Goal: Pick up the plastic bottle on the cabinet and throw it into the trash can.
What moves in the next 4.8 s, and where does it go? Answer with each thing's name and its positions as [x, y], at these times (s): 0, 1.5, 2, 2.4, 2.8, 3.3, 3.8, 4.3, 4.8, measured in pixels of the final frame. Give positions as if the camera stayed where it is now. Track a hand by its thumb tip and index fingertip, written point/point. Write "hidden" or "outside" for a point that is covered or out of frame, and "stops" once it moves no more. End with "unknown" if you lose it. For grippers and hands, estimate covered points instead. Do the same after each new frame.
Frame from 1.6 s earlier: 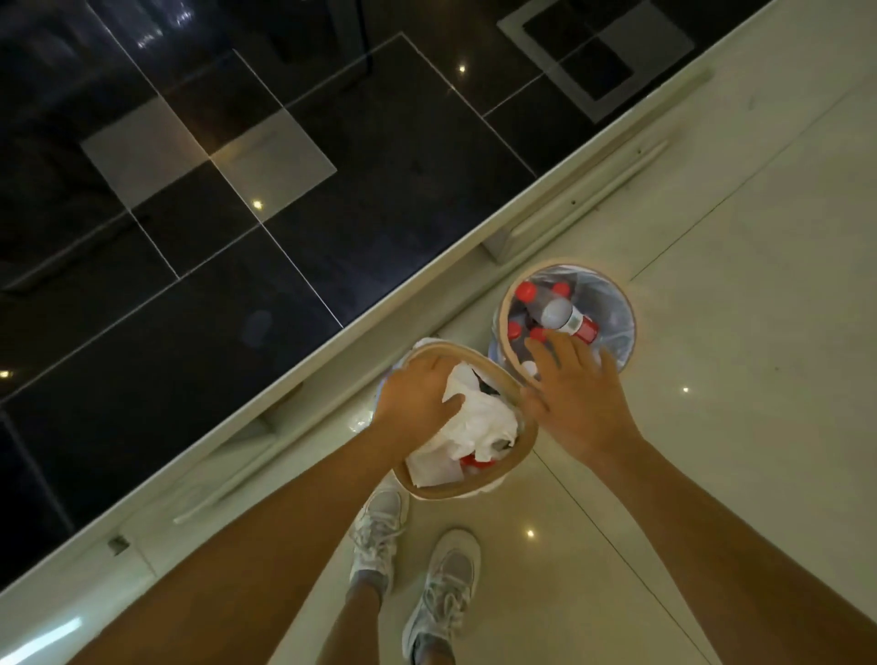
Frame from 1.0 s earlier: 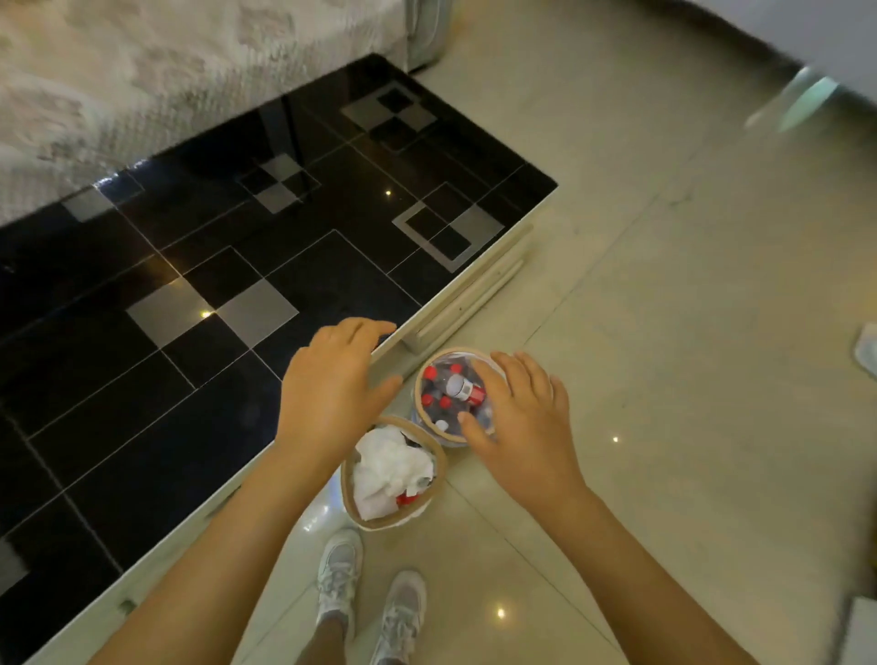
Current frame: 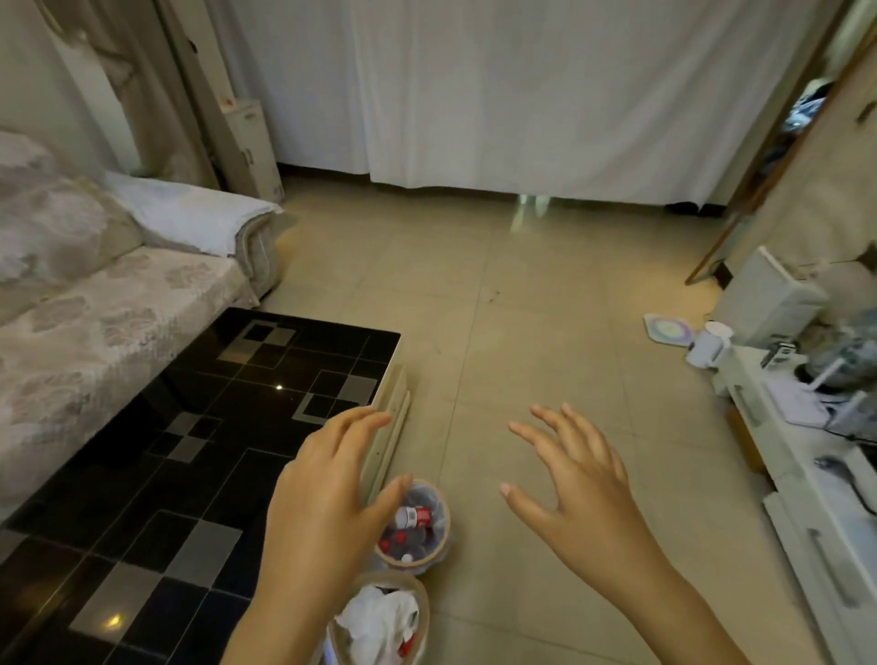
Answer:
left hand: [411, 483]/[390, 411] [595, 302]/[577, 265] [565, 228]/[553, 208] [531, 193]/[518, 181] [505, 173]/[494, 160] [473, 147]/[461, 139] [438, 115]/[426, 112] [410, 110]/[399, 105] [388, 102]/[376, 99]
right hand: [513, 484]/[508, 416] [666, 312]/[658, 286] [623, 216]/[616, 199] [573, 184]/[566, 177] [538, 159]/[535, 149] [494, 134]/[492, 124] [452, 105]/[452, 101] [427, 101]/[425, 98] [400, 86]/[394, 86]

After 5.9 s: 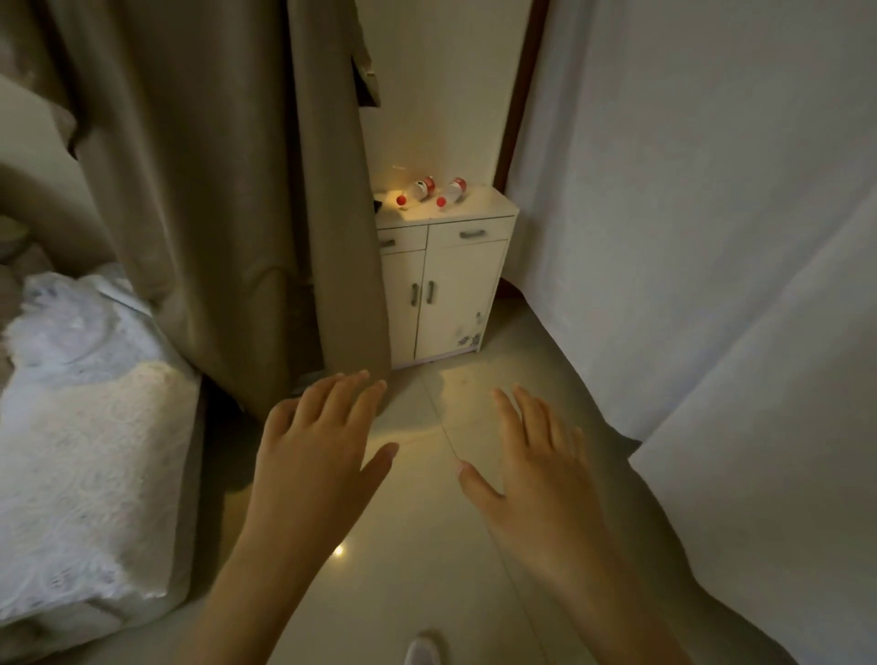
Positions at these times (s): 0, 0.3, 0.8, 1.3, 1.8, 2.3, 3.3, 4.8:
clear plastic bottle with red cap: [417, 192] [417, 192] [417, 192] [417, 192] [417, 192] [417, 192] [419, 190] [425, 166]
clear plastic bottle with red cap: [452, 193] [452, 193] [452, 193] [452, 193] [452, 193] [452, 193] [454, 196] [456, 154]
left hand: [391, 463]/[371, 394] [421, 356]/[403, 310] [473, 257]/[459, 228] [491, 201]/[480, 182] [497, 176]/[479, 164] [469, 170]/[453, 163] [427, 189]/[416, 177] [430, 158]/[407, 154]
right hand: [456, 451]/[495, 378] [493, 337]/[501, 295] [523, 228]/[531, 215] [530, 182]/[533, 176] [522, 167]/[521, 154] [492, 172]/[489, 167] [469, 208]/[451, 198] [453, 152]/[451, 145]

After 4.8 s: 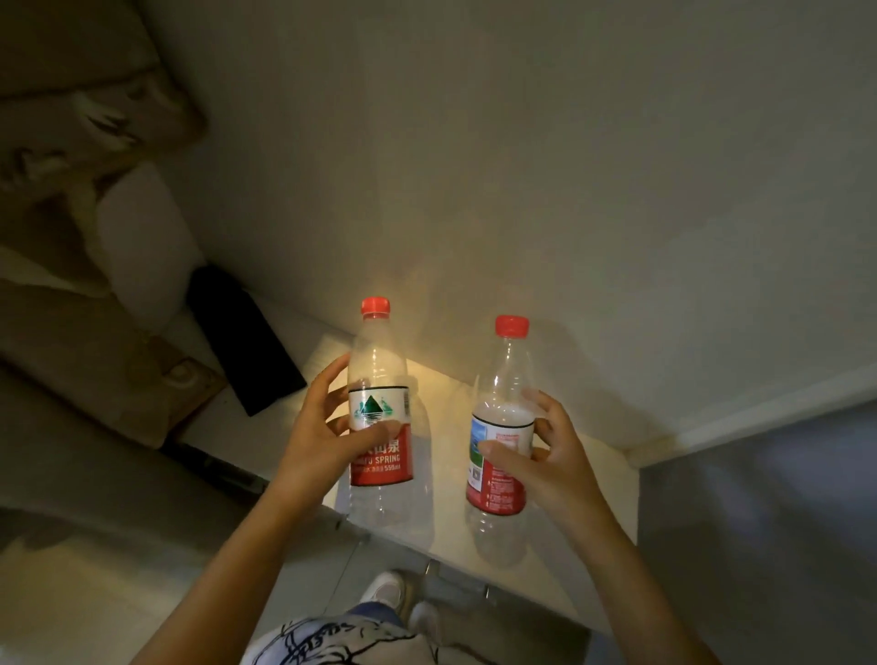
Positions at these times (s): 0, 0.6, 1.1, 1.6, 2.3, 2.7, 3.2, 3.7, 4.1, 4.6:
clear plastic bottle with red cap: [380, 418] [308, 607] outside hidden hidden hidden hidden hidden hidden hidden
clear plastic bottle with red cap: [500, 439] [496, 523] outside hidden hidden hidden hidden hidden hidden hidden
left hand: [392, 421]/[349, 358] outside/[224, 553] unknown
right hand: [483, 441]/[521, 388] [495, 574]/[516, 435] outside unknown

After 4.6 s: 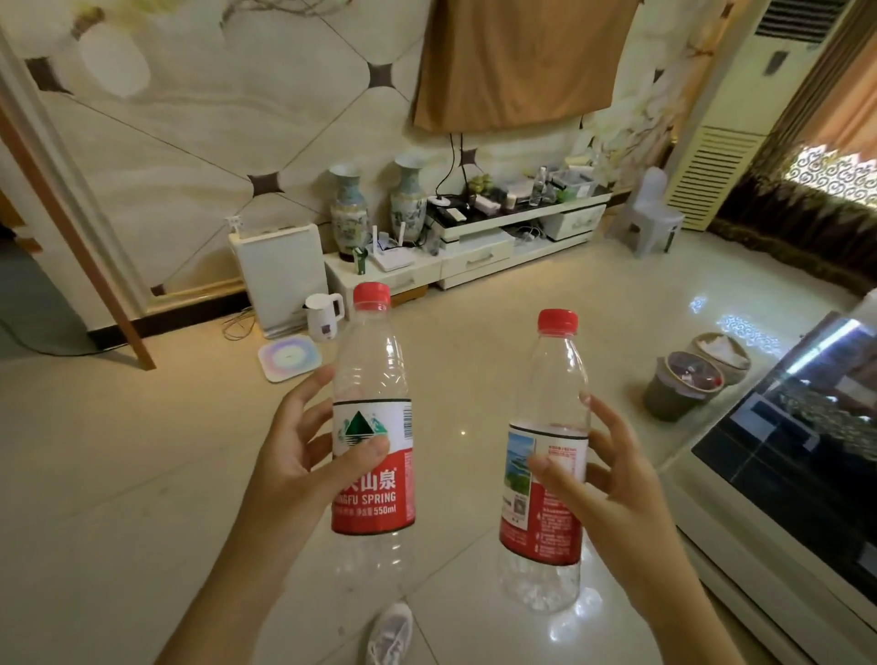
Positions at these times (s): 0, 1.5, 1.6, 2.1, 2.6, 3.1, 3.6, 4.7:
clear plastic bottle with red cap: [373, 439] [569, 158] [576, 152] [615, 141] [671, 138] [705, 150] [744, 207] [720, 355]
clear plastic bottle with red cap: [545, 466] [618, 172] [625, 165] [657, 160] [709, 160] [735, 166] [762, 220] [709, 358]
left hand: [376, 453]/[330, 368] [576, 156]/[561, 141] [580, 148]/[568, 137] [617, 137]/[614, 131] [673, 134]/[670, 130] [707, 147]/[712, 145] [741, 207]/[759, 205] [715, 351]/[727, 358]
right hand: [541, 470]/[576, 391] [615, 168]/[636, 157] [622, 163]/[645, 151] [654, 157]/[678, 150] [707, 155]/[730, 153] [733, 164]/[757, 162] [762, 215]/[787, 225] [706, 351]/[719, 369]

